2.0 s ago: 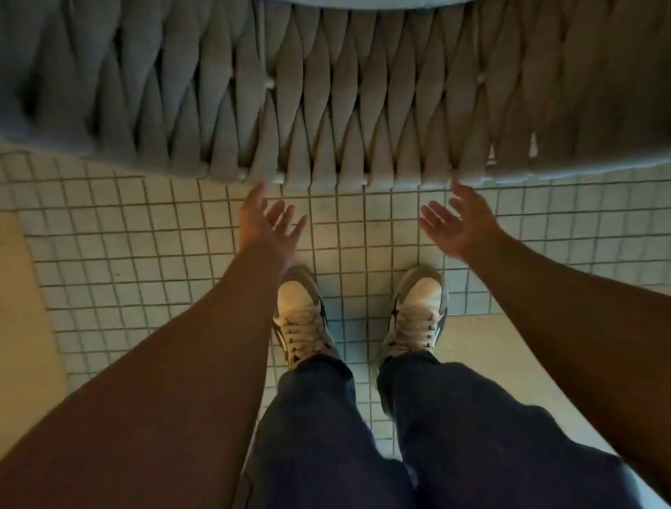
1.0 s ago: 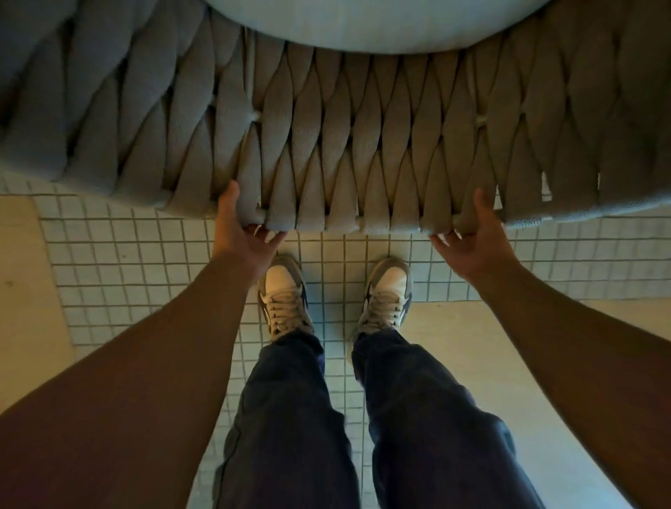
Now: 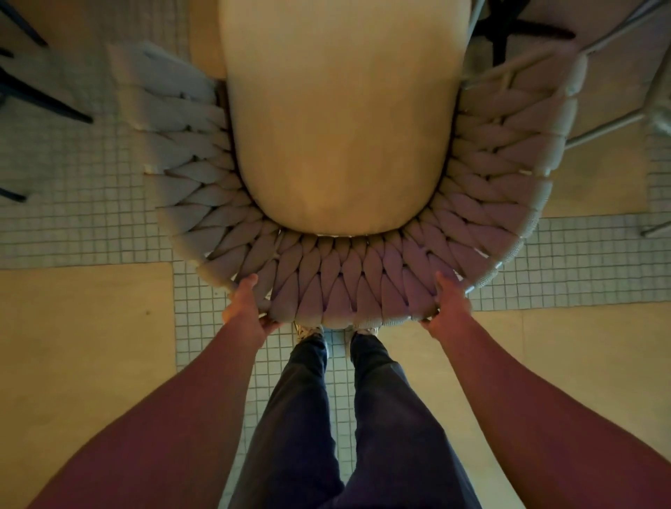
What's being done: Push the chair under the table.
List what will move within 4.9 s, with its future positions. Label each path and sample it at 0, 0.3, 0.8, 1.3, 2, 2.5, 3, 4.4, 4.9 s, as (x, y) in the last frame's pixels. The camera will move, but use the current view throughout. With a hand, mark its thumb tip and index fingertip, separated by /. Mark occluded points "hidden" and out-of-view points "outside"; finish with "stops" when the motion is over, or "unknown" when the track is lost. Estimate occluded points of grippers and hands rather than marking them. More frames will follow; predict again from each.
woven chair with seat cushion: (344, 173) (344, 173) (342, 139) (336, 97) (343, 70) (339, 51) (356, 36) outside outside
left hand: (260, 273)/(258, 291) (255, 271)/(258, 294) (253, 214)/(257, 237) (244, 180)/(251, 200) (195, 86)/(153, 68) (187, 36)/outside (194, 12)/outside outside outside
right hand: (433, 268)/(439, 286) (441, 269)/(450, 289) (443, 212)/(449, 231) (458, 168)/(472, 181) (507, 81)/(548, 46) (505, 54)/(539, 2) (516, 57)/(555, 10) (576, 131)/(638, 106) (573, 125)/(633, 103)

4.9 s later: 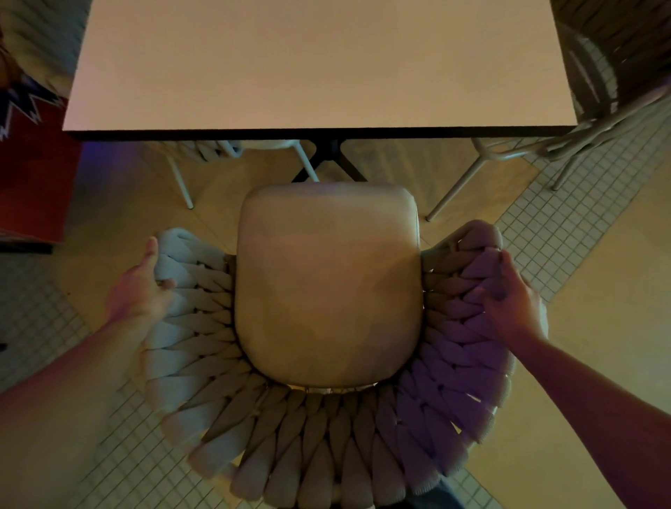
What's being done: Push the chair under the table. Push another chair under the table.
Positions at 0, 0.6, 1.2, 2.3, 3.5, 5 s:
woven chair with seat cushion: (329, 336) (318, 325) (319, 324) (319, 326) (561, 157) (561, 157)
left hand: (173, 279)/(149, 239) (167, 263)/(143, 223) (167, 264)/(143, 225) (171, 267)/(144, 227) outside outside
right hand: (479, 290)/(504, 248) (470, 281)/(494, 238) (470, 278)/(492, 237) (474, 286)/(498, 242) outside outside

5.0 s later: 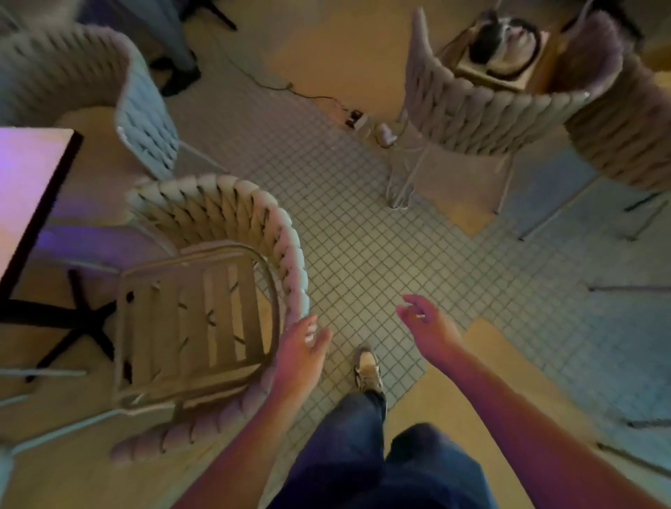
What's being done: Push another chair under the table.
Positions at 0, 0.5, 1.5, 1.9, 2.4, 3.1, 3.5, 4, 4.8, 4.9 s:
woven chair with slatted seat: (215, 315) (215, 315) (232, 305) (235, 305) (225, 311) (218, 316) (218, 317) (217, 320) (222, 323) (223, 324)
left hand: (328, 327)/(317, 315) (244, 262)/(232, 271) (207, 411)/(207, 438) (202, 414)/(212, 432) (161, 427)/(155, 443) (138, 433)/(120, 456) (133, 433)/(109, 465) (128, 438)/(107, 465) (129, 440)/(112, 466) (130, 443)/(115, 466)
right hand: (398, 301)/(400, 293) (283, 213)/(284, 211) (207, 187)/(192, 178) (201, 191)/(182, 179) (210, 195)/(196, 180) (201, 200)/(188, 181) stops

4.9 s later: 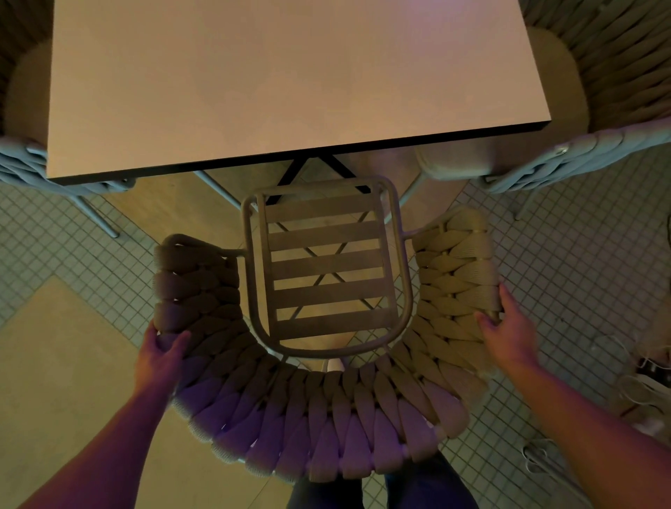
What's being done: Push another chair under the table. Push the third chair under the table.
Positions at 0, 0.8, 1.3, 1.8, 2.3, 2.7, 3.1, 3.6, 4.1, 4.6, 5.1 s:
woven chair with slatted seat: (330, 318) (335, 326) (454, 222) stops
woven chair with seat cushion: (577, 94) (577, 94) (577, 94) (577, 94) (577, 94) (577, 94) (577, 94) (577, 94) (560, 75) (564, 43) (556, 24)
left hand: (189, 333)/(169, 321) (186, 346)/(161, 346) (420, 329)/(399, 320) outside outside outside outside outside outside outside outside
right hand: (477, 312)/(502, 279) (488, 330)/(502, 308) (602, 353)/(592, 341) outside outside outside outside outside outside outside outside

